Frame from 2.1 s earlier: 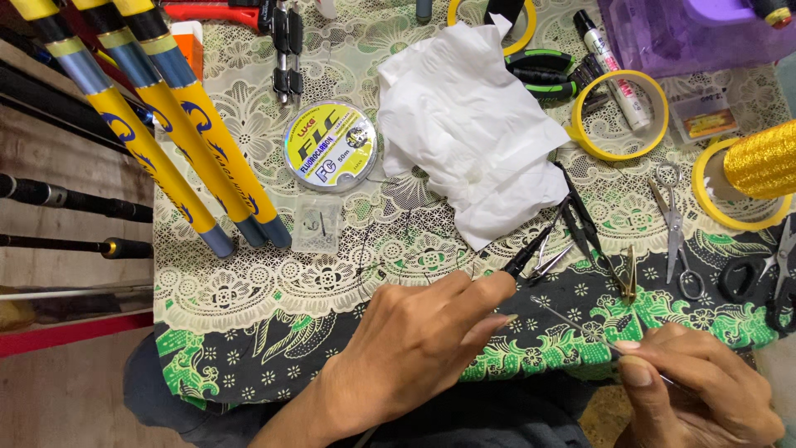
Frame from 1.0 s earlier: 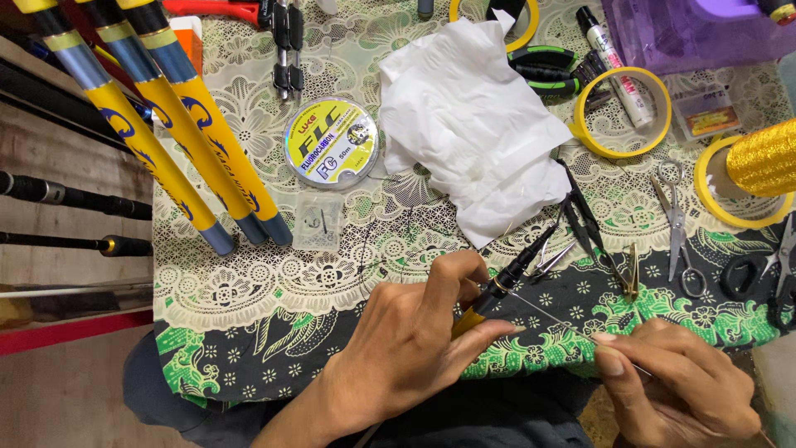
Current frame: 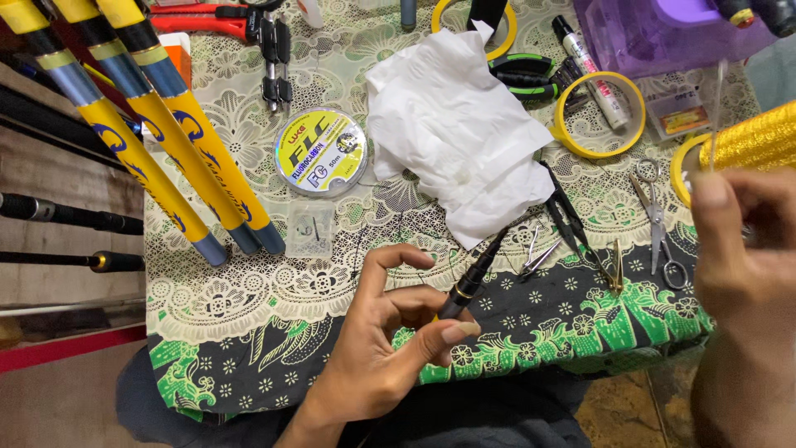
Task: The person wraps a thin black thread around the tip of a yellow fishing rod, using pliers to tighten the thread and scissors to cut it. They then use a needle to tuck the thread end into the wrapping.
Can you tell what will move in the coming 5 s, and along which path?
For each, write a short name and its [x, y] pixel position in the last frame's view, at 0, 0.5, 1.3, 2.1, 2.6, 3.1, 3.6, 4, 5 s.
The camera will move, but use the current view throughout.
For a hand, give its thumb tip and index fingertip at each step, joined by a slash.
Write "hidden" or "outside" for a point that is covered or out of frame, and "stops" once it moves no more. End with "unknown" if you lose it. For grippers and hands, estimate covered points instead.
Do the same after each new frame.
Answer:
yellow fishing rod with black tip: [455, 304] [453, 298] [436, 297] [447, 268] [435, 292] [438, 291] [438, 301] stops
long metal needle: [718, 118] [597, 121] [588, 126] stops
metal nail clippers: [617, 268] [617, 268] [617, 268] [603, 316] [569, 336] [550, 301] [509, 311] [502, 314] [501, 318]
left hand: [464, 326]/[431, 269] [452, 322]/[437, 282] [455, 319]/[432, 280] [448, 285]/[439, 272] [475, 316]/[481, 284] [473, 310]/[477, 310] [473, 325]/[474, 331] [470, 332]/[481, 333] [474, 338]/[465, 350]
right hand: [711, 178]/[710, 186] [595, 111]/[595, 126] [600, 204]/[628, 196] [607, 348]/[613, 343] [585, 364]/[571, 352] [564, 322]/[562, 296] [509, 346]/[572, 311] [500, 351]/[562, 320] [497, 350]/[564, 322]

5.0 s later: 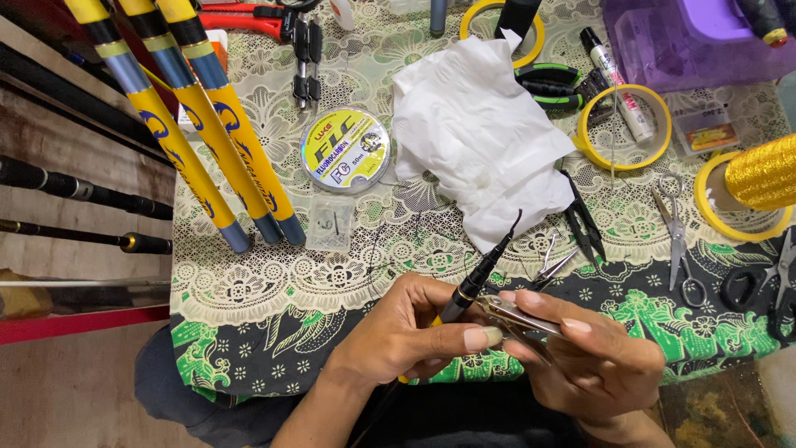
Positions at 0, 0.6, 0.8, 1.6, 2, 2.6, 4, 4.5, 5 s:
yellow fishing rod with black tip: [456, 305] [456, 306] [456, 307] [457, 307] [457, 308] [436, 304] [410, 297] [452, 299] [457, 311]
metal nail clippers: [519, 320] [517, 321] [516, 321] [517, 321] [518, 319] [634, 267] [637, 289] stops
thin black thread: hidden hidden hidden hidden hidden hidden [469, 313] [490, 301] hidden
left hand: [490, 338]/[479, 350] [491, 339]/[493, 345] [491, 340]/[489, 345] [490, 340]/[499, 341] [493, 341]/[491, 349] [478, 328]/[475, 332] [451, 308]/[450, 308] [463, 316]/[464, 308] [471, 330]/[462, 320]
right hand: [511, 353]/[580, 329] [507, 349]/[578, 332] [511, 354]/[577, 333] [511, 346]/[573, 334] [512, 346]/[578, 330] [626, 266]/[641, 279] [492, 332]/[483, 325] [520, 314]/[510, 306] [491, 316]/[481, 312]

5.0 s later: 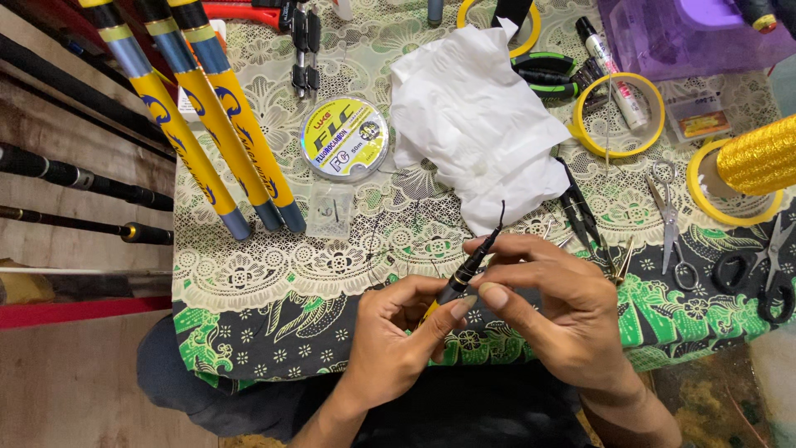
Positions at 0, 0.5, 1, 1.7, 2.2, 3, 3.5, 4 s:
yellow fishing rod with black tip: [454, 289] [458, 289] [460, 300] [454, 304] [453, 306] [455, 312] [453, 318] [439, 354]
left hand: [467, 308]/[458, 300] [471, 304]/[473, 293] [468, 315]/[469, 261] [465, 314]/[461, 271] [467, 322]/[458, 278] [470, 325]/[456, 283] [470, 330]/[457, 284] [451, 369]/[439, 320]
right hand: [486, 291]/[477, 288] [481, 279]/[473, 279] [499, 273]/[489, 277] [479, 293]/[467, 290] [523, 260]/[516, 248] [496, 255]/[494, 244] [501, 254]/[499, 243] [520, 271]/[522, 257]

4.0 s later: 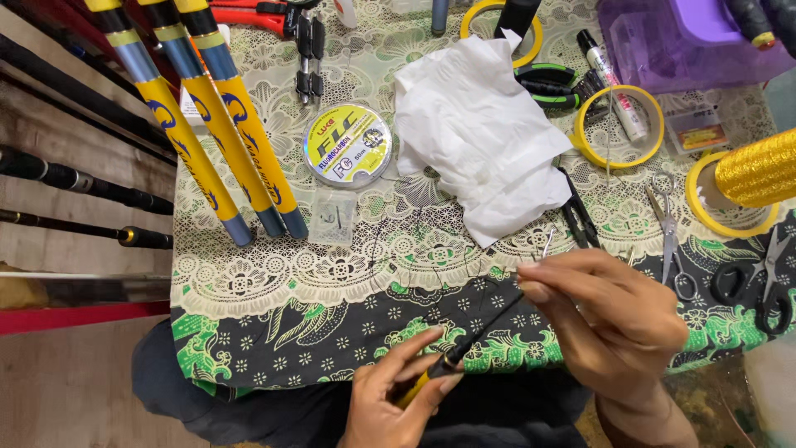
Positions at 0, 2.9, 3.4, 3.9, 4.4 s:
yellow fishing rod with black tip: [444, 365] [459, 362] [508, 323] [474, 286] [469, 290]
left hand: [455, 380]/[442, 330] [356, 446]/[370, 414] [520, 343]/[505, 291] [476, 296]/[474, 276] [475, 293]/[462, 268]
right hand: [526, 283]/[529, 269] [534, 303]/[530, 289] [529, 297]/[533, 281] [541, 302]/[537, 295] [524, 305]/[523, 304]

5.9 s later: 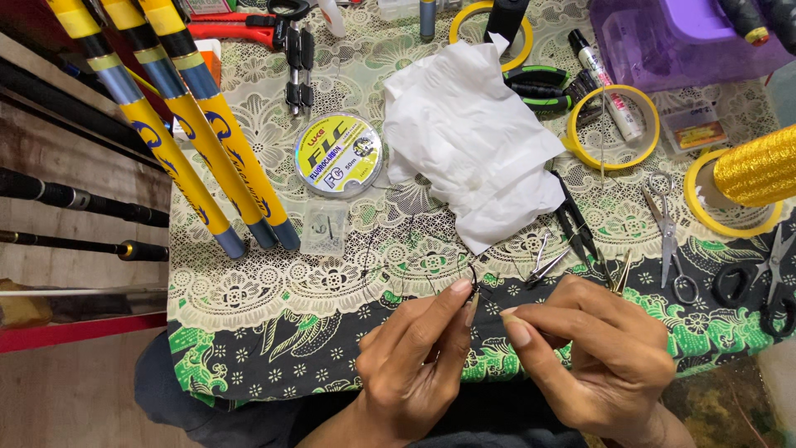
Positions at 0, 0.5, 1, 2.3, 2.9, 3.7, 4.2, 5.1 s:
yellow fishing rod with black tip: [470, 294] [471, 293] [473, 291] [485, 309] [477, 300] [468, 307] [468, 305] [433, 304]
long metal needle: [602, 137] [602, 137] [602, 137] [602, 137] [602, 137] [602, 137] [602, 137] [614, 105]
thin black thread: [489, 299] [489, 298] [489, 296] [491, 301] [482, 305] [478, 303] [477, 299] [461, 300]
left hand: [468, 306]/[462, 287] [468, 306]/[464, 283] [472, 306]/[465, 284] [477, 331]/[484, 304] [473, 318]/[476, 293] [469, 314]/[469, 291] [469, 310]/[471, 291] [440, 319]/[432, 295]
right hand: [511, 316]/[509, 315] [510, 313]/[509, 313] [511, 314]/[509, 311] [501, 301]/[498, 297] [472, 325]/[472, 325] [499, 320]/[491, 308] [497, 318]/[490, 300] [597, 133]/[614, 139]

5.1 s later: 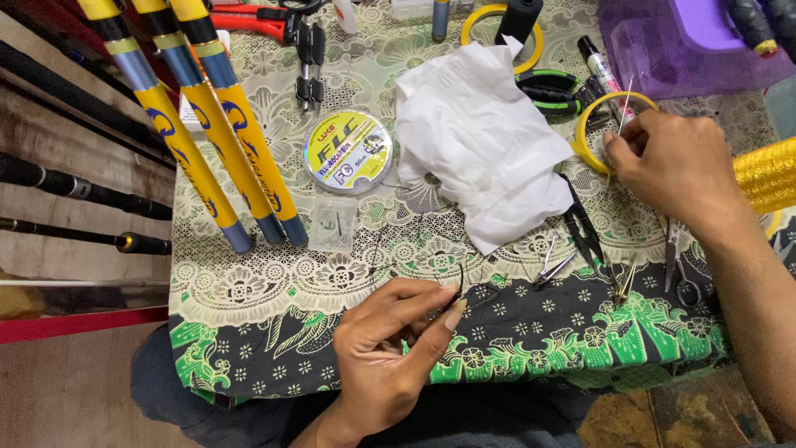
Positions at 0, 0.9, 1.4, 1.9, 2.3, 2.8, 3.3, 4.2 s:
yellow fishing rod with black tip: [453, 300] [463, 317] [460, 315] [459, 313] [438, 301] stops
long metal needle: [624, 109] [419, 156] [383, 178] [381, 179] [453, 196] [516, 323] [507, 316] [654, 210]
thin black thread: [481, 296] hidden hidden hidden [455, 288] [460, 291] [462, 292] [466, 294]
left hand: [459, 315]/[453, 291] [468, 327]/[468, 304] [465, 324]/[466, 303] [463, 322]/[464, 301] [444, 312]/[442, 291] stops
right hand: [607, 137]/[623, 143] [439, 158]/[443, 159] [404, 177]/[414, 176] [400, 179]/[408, 176] [482, 204]/[492, 199] [568, 337]/[576, 325] [551, 334]/[566, 319] [665, 234]/[667, 243]

